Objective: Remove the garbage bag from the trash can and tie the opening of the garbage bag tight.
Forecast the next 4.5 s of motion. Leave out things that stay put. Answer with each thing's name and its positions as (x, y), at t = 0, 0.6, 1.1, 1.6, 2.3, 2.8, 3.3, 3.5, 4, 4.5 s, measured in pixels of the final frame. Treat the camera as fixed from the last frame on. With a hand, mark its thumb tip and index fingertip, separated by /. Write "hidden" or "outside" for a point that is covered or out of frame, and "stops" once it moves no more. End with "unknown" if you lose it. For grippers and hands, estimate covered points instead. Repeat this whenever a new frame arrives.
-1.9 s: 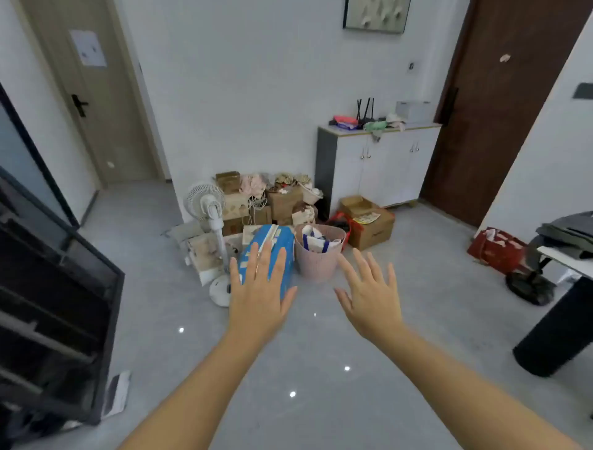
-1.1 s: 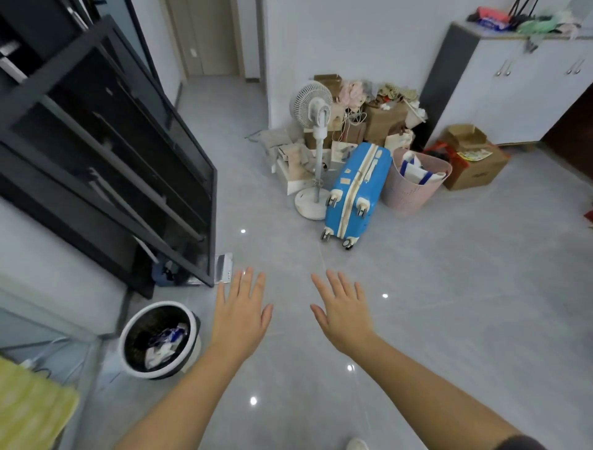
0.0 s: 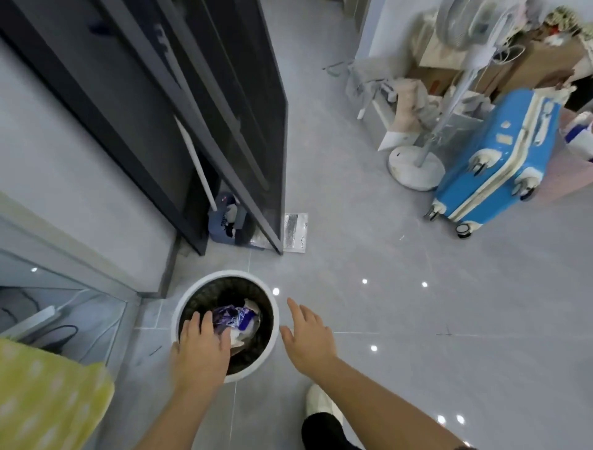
white plastic rim ring: (225, 326) (229, 328) (249, 323) (299, 310) (379, 339) (370, 343) stops
black garbage bag: (229, 323) (229, 323) (229, 323) (229, 323) (229, 323) (229, 323) (229, 323) (229, 323) (257, 321) (275, 331)
left hand: (225, 328)/(207, 310) (193, 328)/(178, 310) (201, 324)/(198, 310) (256, 292)/(256, 277) (350, 315)/(351, 315) (348, 328)/(345, 325) (352, 310)/(360, 307) (335, 290)/(343, 291) (301, 279)/(304, 280) (300, 278)/(302, 281)
right hand: (283, 323)/(289, 297) (272, 305)/(278, 296) (297, 304)/(299, 297) (346, 302)/(352, 297) (418, 352)/(423, 353) (405, 357)/(413, 356) (376, 334)/(377, 326) (341, 321)/(339, 315) (303, 303)/(299, 308) (324, 289)/(319, 294)

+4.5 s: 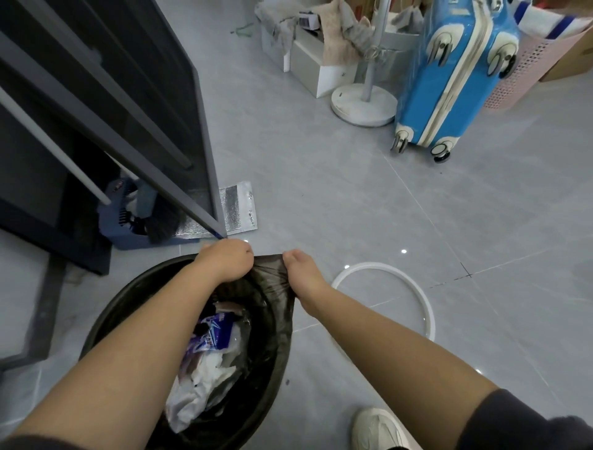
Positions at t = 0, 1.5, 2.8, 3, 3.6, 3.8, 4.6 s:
black garbage bag: (208, 348) (255, 315) (252, 308) (250, 308) (252, 313) (250, 299) (257, 271)
left hand: (243, 250)/(252, 257) (197, 238)/(181, 251) (142, 270)/(139, 276) (136, 271)/(139, 286) (156, 349)/(139, 352) (164, 313)/(174, 321) (189, 295)/(173, 282)
right hand: (286, 256)/(280, 264) (309, 244)/(315, 249) (341, 253)/(340, 267) (341, 254)/(333, 260) (342, 311)/(358, 306) (332, 272)/(326, 280) (334, 295)/(360, 279)

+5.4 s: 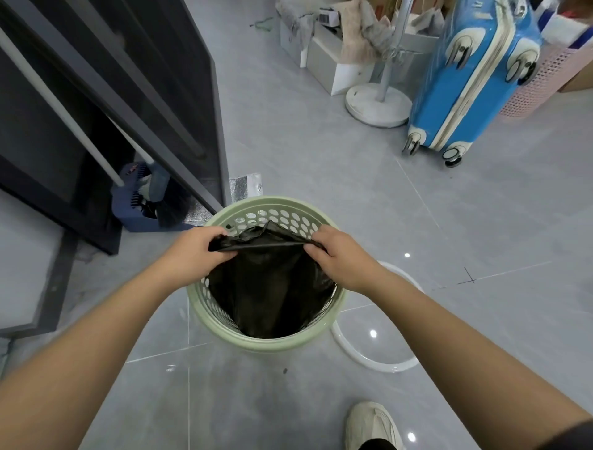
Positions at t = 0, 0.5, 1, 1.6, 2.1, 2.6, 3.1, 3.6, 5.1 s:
white plastic rim ring: (380, 317) (380, 317) (380, 317) (380, 317) (380, 317) (380, 317) (380, 317) (385, 317) (351, 199)
black garbage bag: (270, 280) (271, 288) (269, 290) (264, 286) (244, 253) (429, 216) (433, 263) (411, 282) (425, 263)
light green perforated trash can: (267, 275) (267, 275) (267, 275) (271, 286) (249, 277) (238, 277) stops
left hand: (236, 252)/(232, 251) (250, 235)/(257, 234) (224, 223)/(214, 211) (202, 249)/(213, 255) (172, 248)/(175, 255) (304, 169)/(310, 193) (392, 229)/(390, 243) (342, 285)/(341, 291) (340, 175)/(322, 168)
right hand: (304, 246)/(316, 258) (252, 257)/(256, 223) (246, 234)/(258, 259) (249, 213)/(263, 240) (257, 141)/(283, 172) outside/(459, 55) (470, 173)/(477, 202) (431, 228)/(439, 249) (470, 199)/(475, 224)

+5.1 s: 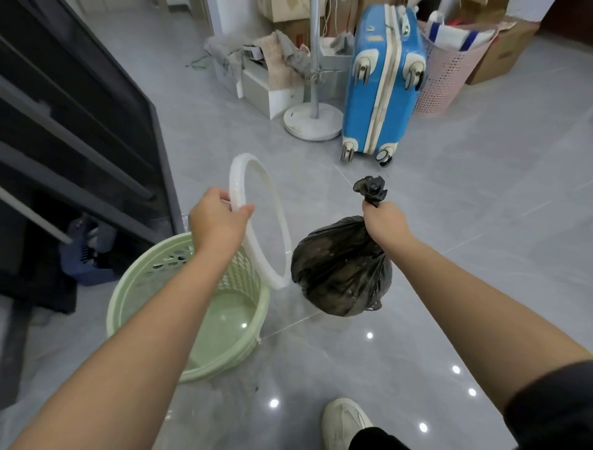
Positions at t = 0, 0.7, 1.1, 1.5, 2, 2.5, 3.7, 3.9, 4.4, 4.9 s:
white plastic rim ring: (260, 221) (202, 276) (167, 307) (165, 309) (150, 302) stops
black garbage bag: (343, 262) (299, 305) (285, 322) (276, 330) (267, 330) (288, 310) (304, 308) (304, 304) (299, 302) (301, 312)
left hand: (250, 202)/(234, 198) (127, 295)/(127, 293) (89, 337)/(93, 340) (96, 339)/(100, 343) (190, 308)/(181, 287) (236, 297)/(233, 276) (277, 277)/(282, 273) (292, 282)/(285, 270) (284, 271)/(293, 272) (300, 277)/(295, 265)
right hand: (367, 200)/(372, 221) (279, 237)/(289, 261) (248, 267)/(265, 282) (239, 280)/(253, 292) (247, 269)/(256, 292) (296, 257)/(299, 274) (333, 269)/(335, 269) (338, 263)/(342, 271) (316, 274)/(321, 248) (323, 268)/(311, 274)

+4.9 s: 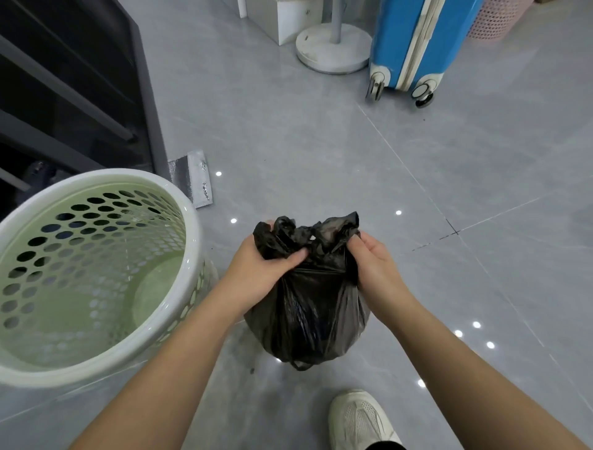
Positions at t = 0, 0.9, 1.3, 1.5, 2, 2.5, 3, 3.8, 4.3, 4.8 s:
black garbage bag: (309, 297) (302, 315) (316, 316) (311, 311) (304, 314) (319, 319) (329, 320) (328, 321) (331, 289) (312, 310)
left hand: (308, 248)/(303, 231) (290, 231)/(283, 239) (310, 309)/(307, 247) (274, 254)/(282, 259) (288, 244)/(289, 246) (300, 252)/(305, 254) (301, 292)/(318, 258) (284, 278)/(292, 285) (291, 260)/(283, 282) (303, 259)/(294, 281)
right hand: (343, 235)/(325, 243) (302, 267)/(298, 276) (305, 246)/(297, 259) (310, 251)/(299, 268) (306, 255)/(290, 267) (305, 252)/(295, 277) (306, 271)/(302, 289) (302, 280)/(318, 298) (313, 274)/(315, 265) (311, 276)/(316, 269)

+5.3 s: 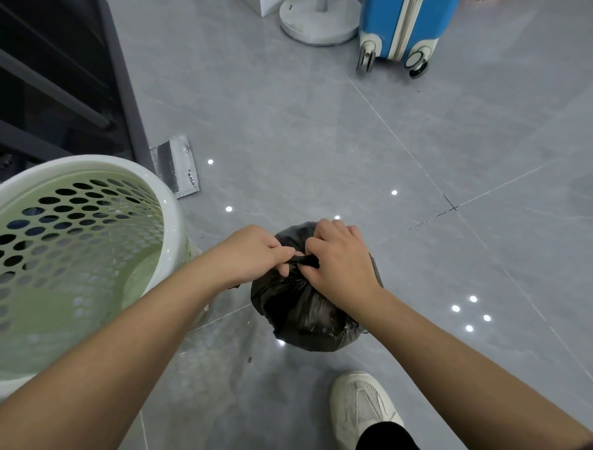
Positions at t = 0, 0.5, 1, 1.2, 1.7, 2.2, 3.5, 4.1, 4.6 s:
black garbage bag: (310, 294) (306, 304) (290, 306) (293, 284) (303, 294) (293, 286) (309, 290) (299, 274) (312, 268)
left hand: (296, 246)/(286, 273) (286, 235)/(278, 260) (281, 228)/(274, 253) (280, 231)/(270, 257) (279, 232)/(270, 256) (275, 232)/(270, 258) (266, 242)/(264, 258) (275, 235)/(268, 260) (291, 279)/(280, 289)
right hand: (302, 257)/(314, 260) (289, 253)/(298, 247) (280, 249)/(297, 245) (277, 254)/(296, 249) (278, 250)/(299, 242) (290, 249)/(308, 240) (286, 257)/(298, 258) (302, 239)/(301, 236) (307, 245)/(304, 249)

